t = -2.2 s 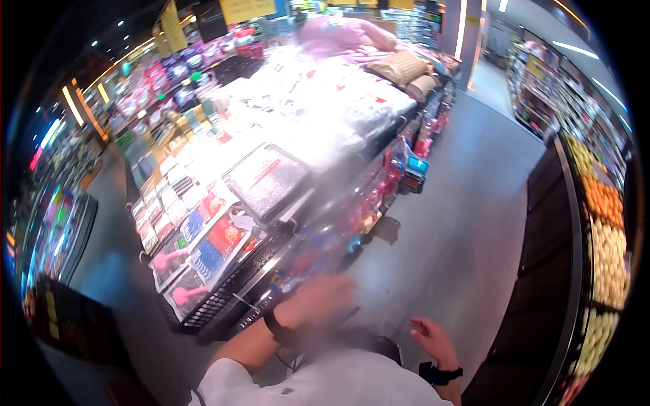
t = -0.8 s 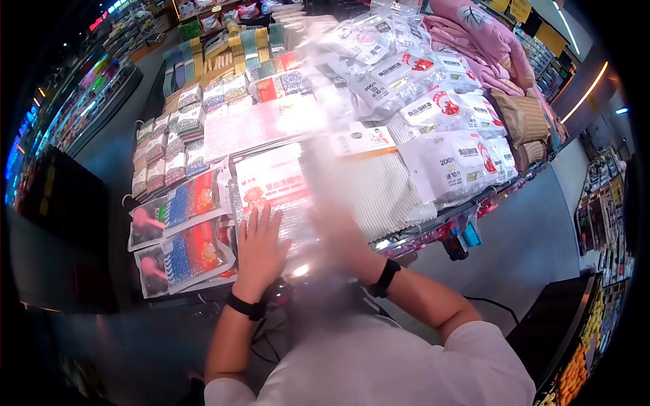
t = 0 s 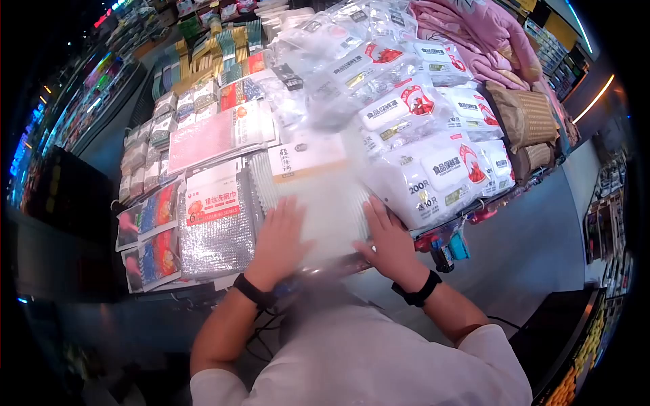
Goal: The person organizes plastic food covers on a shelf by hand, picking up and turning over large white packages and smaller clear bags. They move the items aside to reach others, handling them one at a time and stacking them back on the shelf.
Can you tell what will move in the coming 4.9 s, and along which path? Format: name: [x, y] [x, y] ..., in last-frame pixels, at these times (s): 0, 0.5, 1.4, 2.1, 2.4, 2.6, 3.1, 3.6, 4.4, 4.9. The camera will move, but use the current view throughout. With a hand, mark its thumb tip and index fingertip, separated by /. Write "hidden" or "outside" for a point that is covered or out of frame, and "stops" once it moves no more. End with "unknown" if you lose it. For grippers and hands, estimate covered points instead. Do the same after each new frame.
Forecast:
white food cover package with strawberry print: [396, 110] [396, 110] [396, 110] [396, 110] [396, 110] [396, 110] [396, 110] [391, 106] [490, 65] [615, 200]
left hand: [311, 242]/[300, 205] [375, 235]/[372, 199] [398, 256]/[393, 220] [385, 202]/[357, 186] [417, 185]/[388, 170] [407, 184]/[380, 169] [426, 183]/[398, 171] [377, 124]/[364, 124] [391, 62]/[396, 68] unknown
right hand: [358, 243]/[370, 206] [388, 232]/[385, 213] [416, 323]/[408, 318] [500, 257]/[497, 246] [492, 203]/[502, 166] [487, 188]/[490, 155] [499, 161]/[495, 135] [424, 91]/[420, 94] [558, 69]/[552, 71] unknown

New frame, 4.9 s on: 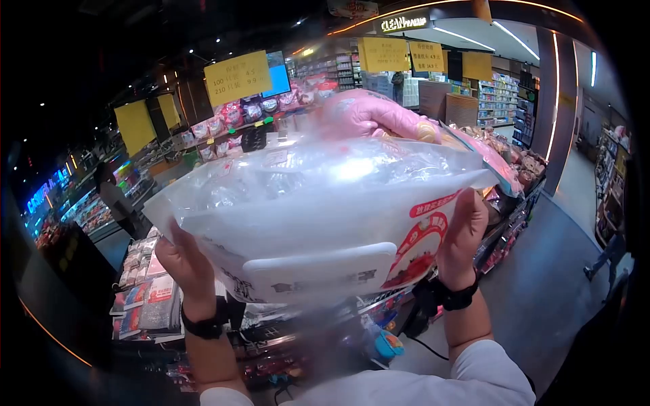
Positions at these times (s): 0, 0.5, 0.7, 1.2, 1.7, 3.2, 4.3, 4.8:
white food cover package with strawberry print: [320, 228] [339, 215] [355, 216] [385, 318] [351, 332] [256, 226] [253, 234] [253, 234]
white food cover package with strawberry print: hidden hidden hidden hidden hidden hidden [252, 223] [225, 160]
left hand: [175, 220]/[198, 219] [218, 204]/[236, 210] [215, 206]/[238, 214] [199, 347]/[194, 319] [258, 320]/[278, 316] [225, 243]/[227, 243] [225, 243]/[222, 247] [169, 181]/[174, 179]
right hand: [465, 182]/[441, 188] [424, 173]/[412, 174] [454, 164]/[436, 174] [510, 269]/[488, 246] [404, 304]/[393, 307] [297, 203]/[297, 203] [283, 204]/[289, 204] [277, 119]/[275, 121]

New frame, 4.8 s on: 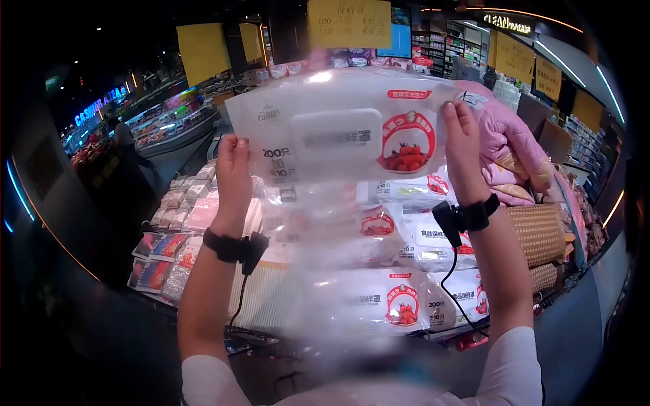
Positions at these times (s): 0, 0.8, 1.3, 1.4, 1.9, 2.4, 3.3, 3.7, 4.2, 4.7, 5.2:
white food cover package with strawberry print: [343, 132] [434, 319] [480, 348] [490, 330] [380, 306] [435, 320] [451, 321] [445, 308] [412, 313] [364, 348] [331, 311]
left hand: [243, 141]/[250, 138] [346, 371]/[367, 350] outside outside outside outside/[456, 349] [478, 385]/[468, 341] [480, 386]/[459, 321] outside/[388, 362] outside/[340, 371] [264, 334]/[272, 278]
right hand: [444, 104]/[436, 104] [564, 292]/[552, 288] unknown

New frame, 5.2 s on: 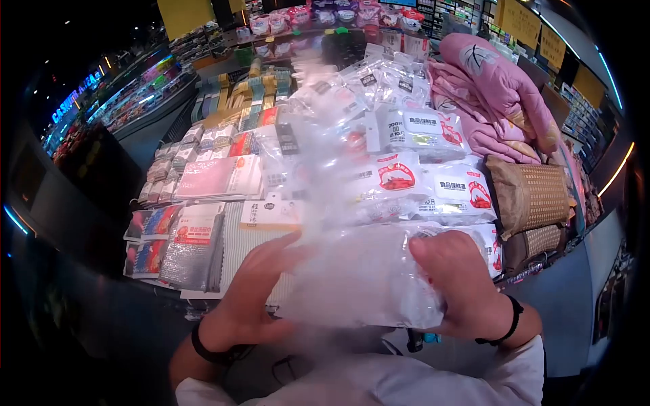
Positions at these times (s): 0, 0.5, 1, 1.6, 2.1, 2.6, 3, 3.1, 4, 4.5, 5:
white food cover package with strawberry print: [361, 276] [403, 259] [398, 255] [391, 270] stops
white food cover package with strawberry print: [455, 191] [455, 191] [455, 191] [460, 177] [470, 179] [462, 173] [462, 167] stops
clear food cover bag with gray label: [286, 157] [286, 157] [286, 157] [286, 157] [286, 157] [286, 157] [290, 153] [290, 151] [258, 94] [282, 116] [273, 132]
left hand: [300, 322]/[305, 251] [317, 276]/[318, 267] [357, 243]/[358, 243] [439, 181]/[437, 185] [451, 201]/[452, 159] [323, 203]/[322, 197] [271, 156]/[258, 148] [273, 144]/[258, 139] [238, 136]/[227, 108] [243, 127]/[241, 109] [203, 98]/[216, 91]
right hand: [413, 322]/[402, 245] [460, 278]/[495, 206] [465, 259]/[474, 228] [503, 177]/[507, 164] [486, 210]/[493, 170] [474, 204]/[463, 161] [315, 140]/[313, 135] [311, 137]/[311, 133] [261, 133]/[264, 117] [298, 83]/[294, 76] [310, 68]/[299, 67]

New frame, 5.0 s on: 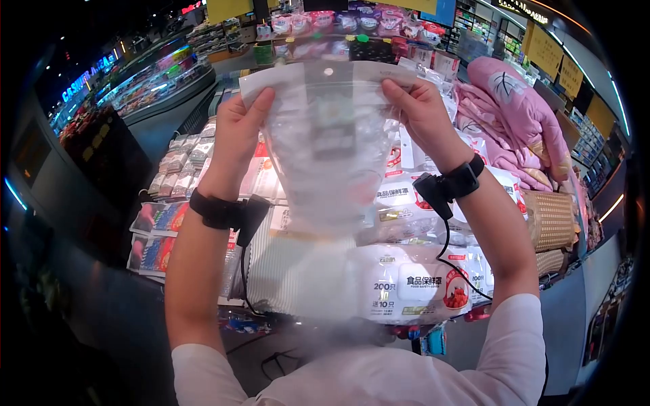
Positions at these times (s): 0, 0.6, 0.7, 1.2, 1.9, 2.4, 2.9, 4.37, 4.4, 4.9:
clear food cover bag with gray label: [330, 142] [321, 125] [316, 128] [335, 144] [314, 125] [322, 126] [334, 242] [329, 240] [329, 241] [332, 273]
left hand: [268, 94]/[280, 88] [240, 63]/[250, 50] [237, 58]/[247, 46] [319, 195]/[323, 177] [301, 189]/[305, 170] [307, 211]/[306, 183] [271, 171]/[275, 141] [264, 267]/[249, 256] [265, 269]/[250, 259] [285, 303]/[284, 295]
right hand: [388, 86]/[373, 81] [367, 148]/[345, 122] [356, 168]/[340, 150] [367, 161]/[350, 157] [385, 190]/[386, 188] [368, 211]/[350, 179] [357, 172]/[337, 158] [417, 221]/[419, 212] [418, 221]/[417, 215] [416, 259]/[415, 253]

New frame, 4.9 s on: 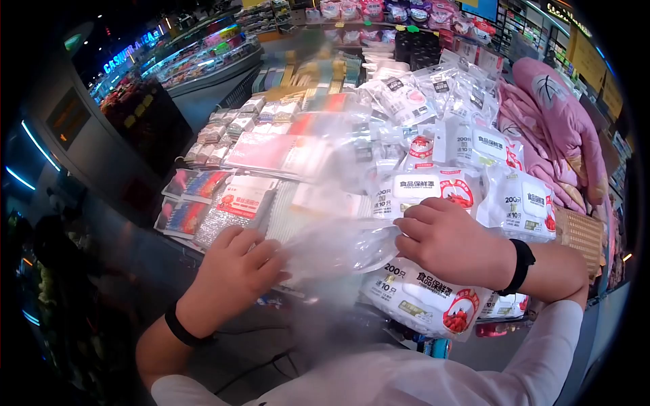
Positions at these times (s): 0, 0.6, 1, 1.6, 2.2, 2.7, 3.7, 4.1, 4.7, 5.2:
clear food cover bag with gray label: [335, 254] [316, 221] [318, 145] [355, 134] [359, 161] [362, 160] [358, 166] [360, 160] [361, 166] [364, 160]
left hand: [277, 272]/[276, 264] [251, 192]/[285, 205] [288, 151]/[269, 134] [341, 149]/[342, 135] [334, 164]/[332, 153] [343, 159]/[341, 156] [346, 151]/[352, 148] [362, 177]/[365, 163] [345, 182]/[353, 175] [359, 156]/[369, 135]
right hand: [420, 254]/[420, 247] [392, 225]/[391, 212] [366, 167]/[369, 118] [371, 141]/[372, 136] [386, 169]/[392, 168] [393, 168]/[398, 165] [383, 156]/[383, 153] [385, 148]/[387, 149] [384, 151]/[385, 154] [383, 159]/[383, 158]

